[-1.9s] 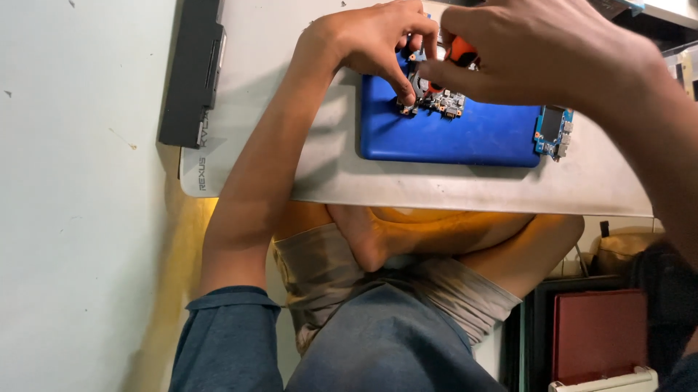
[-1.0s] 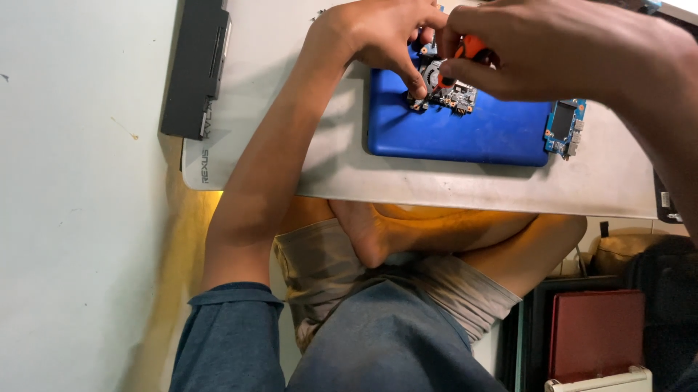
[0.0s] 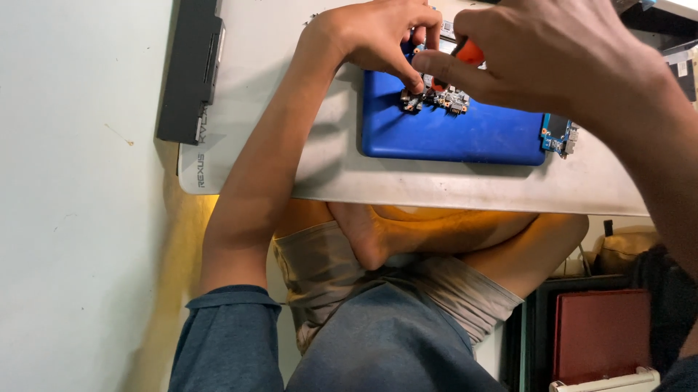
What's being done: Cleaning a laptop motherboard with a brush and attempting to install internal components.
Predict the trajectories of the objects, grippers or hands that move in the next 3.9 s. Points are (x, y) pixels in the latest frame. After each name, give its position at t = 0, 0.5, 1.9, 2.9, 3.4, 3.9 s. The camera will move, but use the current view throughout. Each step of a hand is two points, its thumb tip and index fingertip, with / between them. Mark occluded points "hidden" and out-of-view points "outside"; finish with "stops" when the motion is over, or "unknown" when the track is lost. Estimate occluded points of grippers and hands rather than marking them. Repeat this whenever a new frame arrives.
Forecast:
orange and black screwdriver: (460, 61) (455, 57) hidden (482, 24) (455, 54) (468, 33)
left hand: (414, 99)/(423, 54) (413, 97)/(426, 54) (406, 105)/(434, 68) (406, 104)/(433, 68) (418, 79)/(429, 60) (417, 76)/(433, 66)
right hand: (439, 54)/(499, 47) (445, 69)/(454, 31) unknown

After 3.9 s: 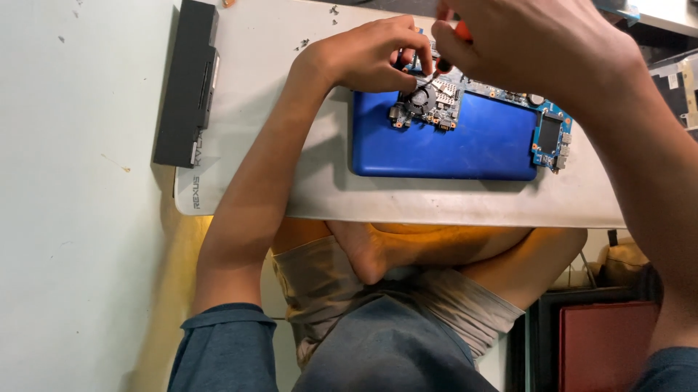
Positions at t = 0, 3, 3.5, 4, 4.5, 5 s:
orange and black screwdriver: (455, 46) hidden (498, 54) (496, 59) (484, 63) (489, 56)
left hand: (408, 87)/(424, 77) (406, 133)/(424, 80) (407, 129)/(420, 81) (430, 120)/(444, 93) (428, 122)/(439, 91) (441, 105)/(442, 84)

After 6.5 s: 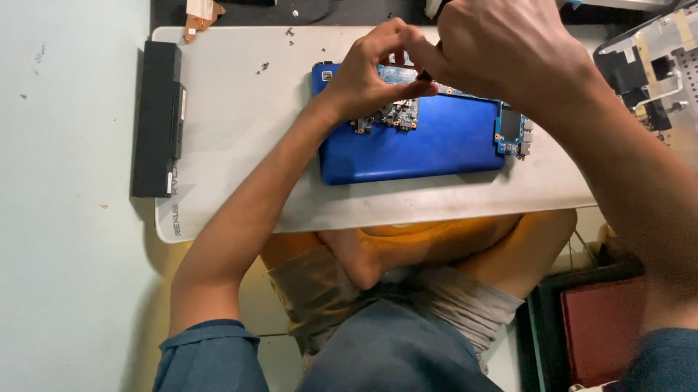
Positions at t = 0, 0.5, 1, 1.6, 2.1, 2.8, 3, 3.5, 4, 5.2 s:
orange and black screwdriver: (432, 65) (427, 55) (431, 61) (430, 57) (426, 57) (420, 56) (422, 59) hidden hidden hidden
left hand: (436, 91)/(425, 68) (422, 95)/(419, 76) (422, 95)/(427, 70) (423, 93)/(428, 63) (423, 90)/(426, 70) (423, 90)/(427, 75) (428, 96)/(423, 74) (394, 65)/(414, 44) (381, 65)/(415, 52) (383, 62)/(412, 50)
right hand: (412, 32)/(471, 51) (408, 56)/(437, 31) (416, 65)/(447, 43) (415, 58)/(453, 48) (403, 41)/(450, 44) (423, 66)/(437, 38) (429, 60)/(437, 51) (425, 64)/(425, 60) (422, 69)/(427, 77) (427, 75)/(434, 78)

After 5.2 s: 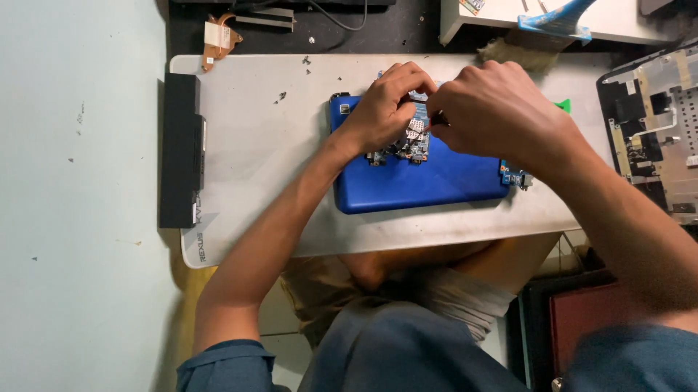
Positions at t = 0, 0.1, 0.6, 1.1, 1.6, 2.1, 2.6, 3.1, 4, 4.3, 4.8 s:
orange and black screwdriver: hidden hidden hidden hidden (474, 70) (446, 81) (461, 76) (457, 77) (452, 80) (451, 81) (439, 83)
left hand: (402, 106)/(431, 98) (402, 105)/(431, 98) (401, 107)/(431, 100) (403, 106)/(426, 104) (395, 70)/(421, 76) (417, 79)/(424, 70) (432, 109)/(437, 94) (418, 101)/(435, 89) (415, 99)/(432, 93) (416, 100)/(432, 94) (413, 93)/(426, 90)
right hand: (444, 122)/(450, 124) (440, 121)/(455, 129) (439, 127)/(450, 129) (446, 123)/(454, 130) (455, 86)/(457, 68) (439, 95)/(453, 62) (446, 74)/(475, 41) (437, 78)/(472, 42) (433, 83)/(464, 46) (433, 83)/(465, 50) (430, 91)/(453, 62)

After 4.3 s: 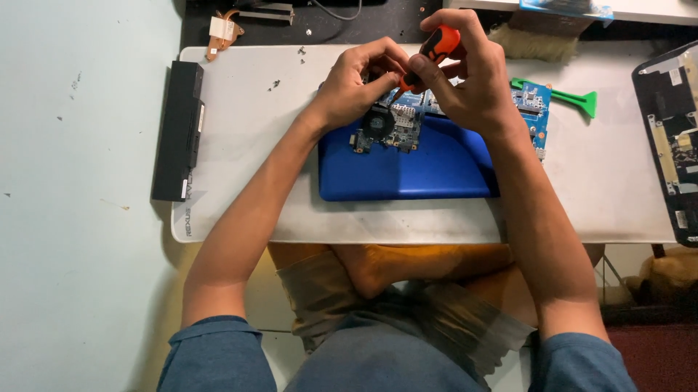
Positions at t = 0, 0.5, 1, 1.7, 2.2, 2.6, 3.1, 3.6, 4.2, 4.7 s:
orange and black screwdriver: (426, 59) (415, 62) (381, 79) (391, 71) (385, 75) (383, 60) (400, 55) (380, 57) (367, 69) (407, 88)
blue laptop motherboard: (433, 107) (433, 107) (433, 107) (433, 107) (433, 107) (433, 107) (433, 107) (433, 107) (439, 122) (424, 114)
small black cooling fan: (377, 123) (377, 123) (377, 123) (377, 123) (377, 123) (377, 123) (377, 123) (377, 123) (401, 137) (388, 133)
left hand: (398, 81)/(411, 74) (394, 75)/(405, 71) (386, 59)/(392, 72) (378, 65)/(397, 73) (414, 104)/(408, 69) (404, 94)/(400, 70) (412, 92)/(406, 74) (402, 95)/(394, 83) (389, 108)/(396, 98) (396, 131)/(403, 92)
right hand: (410, 63)/(430, 24) (409, 71)/(418, 36) (391, 75)/(410, 57) (385, 50)/(384, 32) (388, 46)/(395, 22) (379, 56)/(390, 44) (403, 46)/(448, 57) (372, 53)/(416, 48) (349, 65)/(394, 59) (395, 92)/(422, 64)

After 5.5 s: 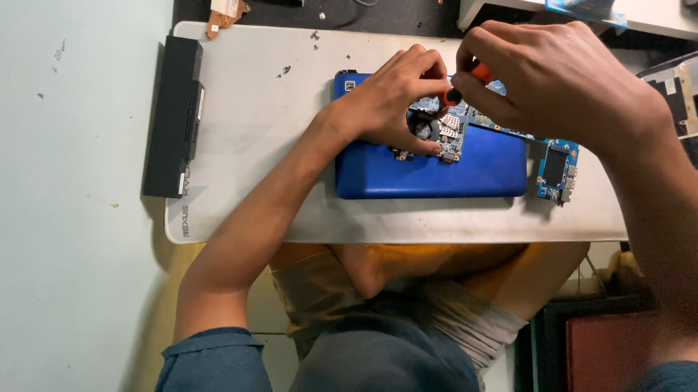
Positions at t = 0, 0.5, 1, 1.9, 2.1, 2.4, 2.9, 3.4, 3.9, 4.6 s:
orange and black screwdriver: (467, 83) (466, 82) (458, 90) (461, 87) (463, 87) (459, 93) (459, 90) (459, 92) (453, 95) (461, 96)
blue laptop motherboard: (480, 118) (479, 117) (478, 118) (462, 126) (457, 137) (458, 130) (469, 119) (470, 121) (468, 122) (462, 128)
left hand: (434, 144)/(444, 104) (436, 143)/(433, 109) (435, 142)/(437, 108) (435, 141)/(435, 105) (438, 143)/(440, 105) (436, 143)/(434, 109) stops
right hand: (465, 74)/(483, 60) (472, 76)/(476, 55) (466, 72)/(475, 59) (486, 96)/(455, 81) (465, 99)/(456, 84) (460, 98)/(470, 81) (464, 82)/(476, 61) (465, 80)/(475, 61) (458, 85)/(473, 66) (447, 100)/(480, 89)

